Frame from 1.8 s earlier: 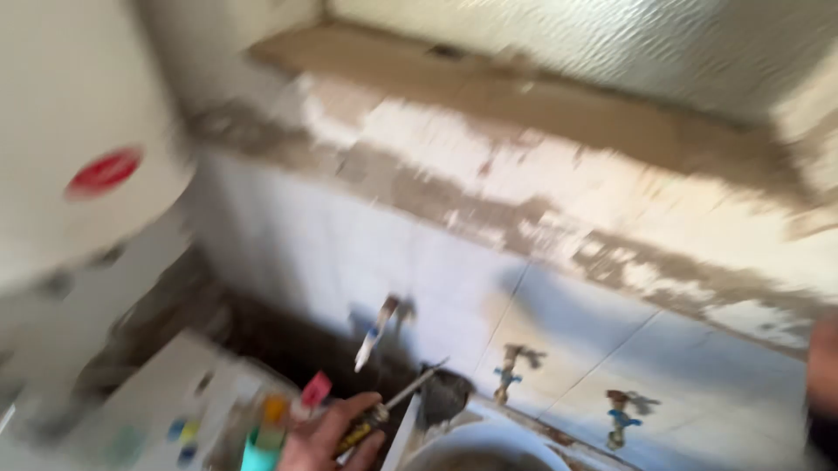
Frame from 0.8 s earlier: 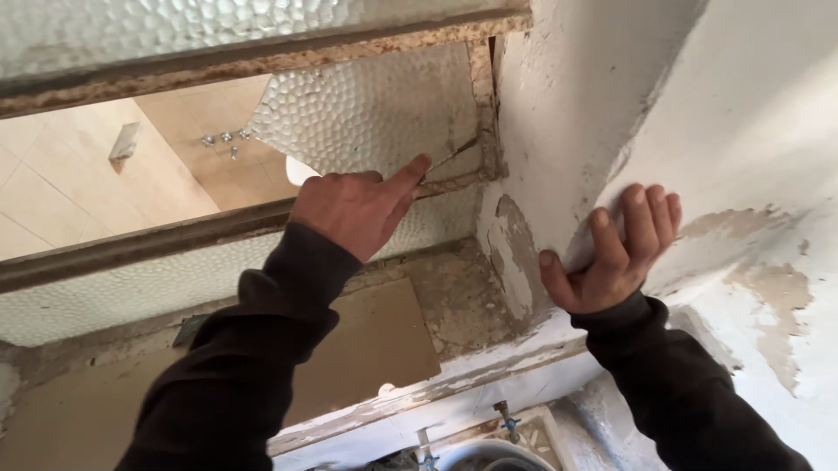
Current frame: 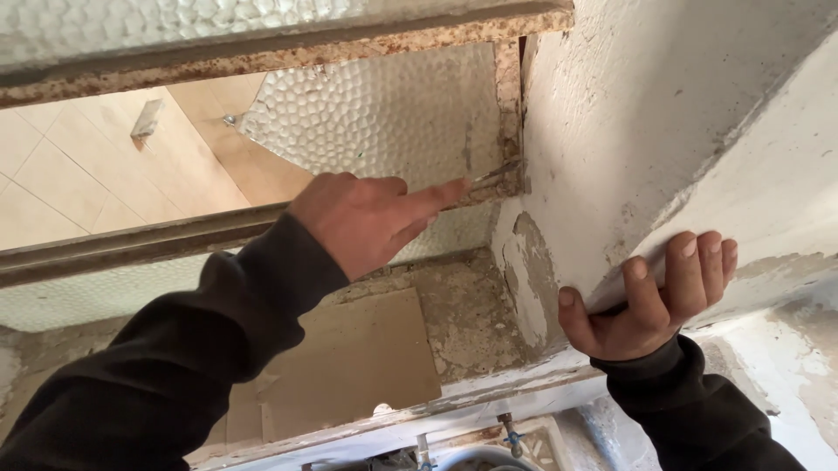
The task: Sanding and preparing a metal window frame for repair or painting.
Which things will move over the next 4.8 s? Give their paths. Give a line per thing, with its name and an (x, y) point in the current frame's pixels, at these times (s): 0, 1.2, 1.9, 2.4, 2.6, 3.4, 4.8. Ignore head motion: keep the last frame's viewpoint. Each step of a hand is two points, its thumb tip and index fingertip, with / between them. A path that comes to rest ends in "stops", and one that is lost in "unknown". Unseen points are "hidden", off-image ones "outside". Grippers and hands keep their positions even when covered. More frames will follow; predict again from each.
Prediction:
flat screwdriver with black and yellow handle: (477, 181) (463, 156) (437, 147) (474, 137) (474, 135) (479, 114) (463, 102)
left hand: (427, 216)/(462, 180) (414, 197)/(444, 154) (407, 196)/(430, 148) (434, 187)/(456, 142) (442, 187)/(464, 140) (439, 170)/(460, 119) (445, 138)/(460, 96)
right hand: (570, 291)/(633, 258) (570, 288)/(626, 257) (570, 286)/(629, 257) (575, 290)/(631, 260) (574, 288)/(631, 260) (581, 291)/(639, 259) (567, 289)/(616, 258)

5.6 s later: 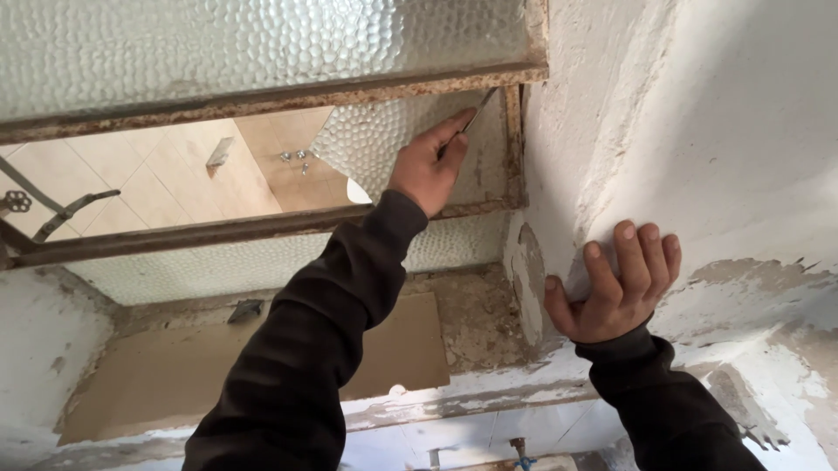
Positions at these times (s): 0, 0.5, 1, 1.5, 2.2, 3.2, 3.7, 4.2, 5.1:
flat screwdriver with black and yellow handle: (473, 116) (450, 105) (464, 184) (374, 206) (430, 196) (443, 209) (452, 211) (473, 202) (291, 164)
broken piece of textured glass: (399, 141) (399, 141) (399, 141) (399, 141) (399, 141) (399, 141) (399, 141) (399, 141) (418, 152)
left hand: (462, 139)/(469, 107) (431, 150)/(441, 109) (435, 205)/(451, 182) (373, 216)/(385, 204) (408, 215)/(422, 197) (441, 215)/(453, 202) (456, 216)/(470, 195) (445, 221)/(460, 198) (320, 146)/(321, 149)
right hand: (558, 274)/(593, 244) (554, 273)/(591, 242) (555, 275)/(593, 241) (544, 283)/(576, 245) (543, 278)/(578, 242) (547, 271)/(580, 240) (544, 270)/(578, 240) (547, 273)/(583, 242) (536, 279)/(567, 244)

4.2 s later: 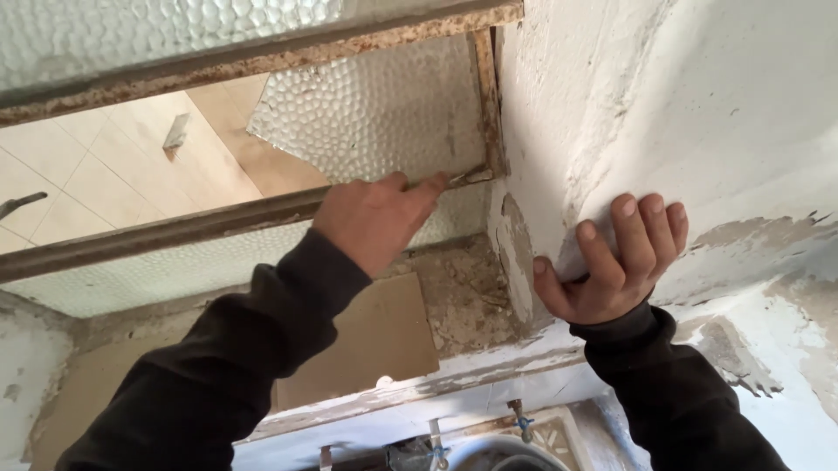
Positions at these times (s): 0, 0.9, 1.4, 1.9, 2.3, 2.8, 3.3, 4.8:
flat screwdriver with black and yellow handle: (452, 179) (228, 151) (229, 157) (224, 156) (216, 161) (214, 160) (211, 168) (191, 161)
broken piece of textured glass: (377, 111) (384, 118) (377, 120) (371, 118) (365, 118) (361, 116) (361, 124) (358, 126)
left hand: (421, 206)/(436, 175) (258, 125)/(263, 128) (259, 119)/(251, 132) (252, 123)/(249, 138) (245, 121)/(238, 138) (244, 129)/(238, 146) (239, 125)/(233, 138) (233, 129)/(229, 145)
right hand: (545, 256)/(588, 222) (532, 262)/(568, 222) (531, 264)/(568, 225) (528, 264)/(562, 228) stops

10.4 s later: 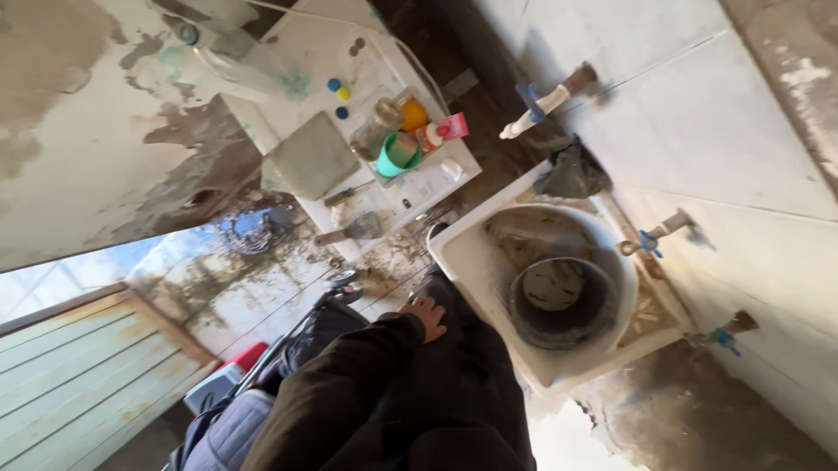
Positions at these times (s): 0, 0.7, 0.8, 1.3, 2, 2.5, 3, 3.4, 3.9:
dark piece of sandpaper: hidden hidden hidden hidden (563, 298) (597, 318) (569, 324) (573, 325) (563, 322)
left hand: (444, 330)/(438, 312) (449, 319)/(448, 303) (450, 318)/(449, 303) (459, 304)/(456, 297) (468, 302)/(459, 295) (488, 304)/(483, 292) (570, 330)/(563, 316) (564, 336)/(556, 322) (554, 323)/(547, 315)
right hand: (788, 409)/(793, 389) (601, 358)/(601, 344) (582, 351)/(580, 339) (546, 309)/(553, 299) (563, 300)/(569, 303) (603, 333)/(607, 329) (598, 333)/(578, 331) (589, 314)/(591, 301) (606, 346)/(603, 354)

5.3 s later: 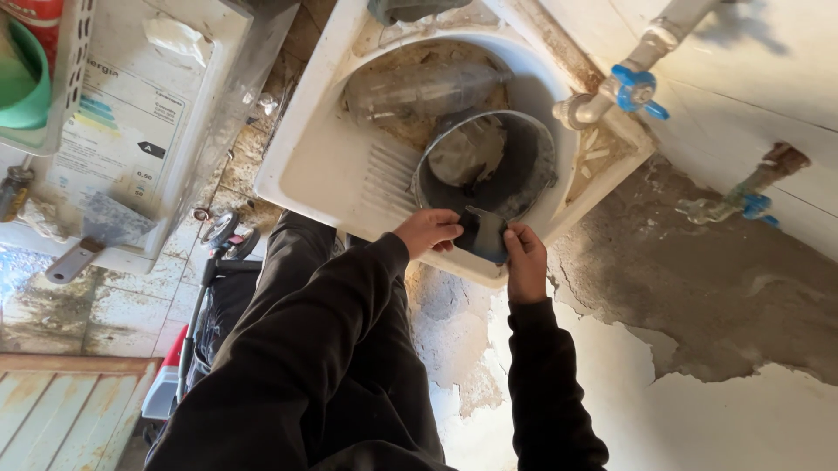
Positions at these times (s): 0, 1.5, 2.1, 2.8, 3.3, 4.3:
dark piece of sandpaper: (469, 229) (494, 286) (488, 294) (522, 335) (488, 337) (475, 221)
dark piece of sandpaper: (490, 238) (503, 298) (495, 299) (529, 345) (497, 342) (488, 230)
left hand: (462, 229)/(465, 231) (504, 263)/(496, 256) (502, 273)/(493, 267) (493, 380)/(516, 372) (504, 388)/(514, 348) (470, 234)/(492, 208)
right hand: (509, 231)/(504, 228) (517, 277)/(517, 264) (510, 286)/(517, 281) (527, 367)/(566, 368) (498, 320)/(522, 308) (702, 237)/(733, 202)

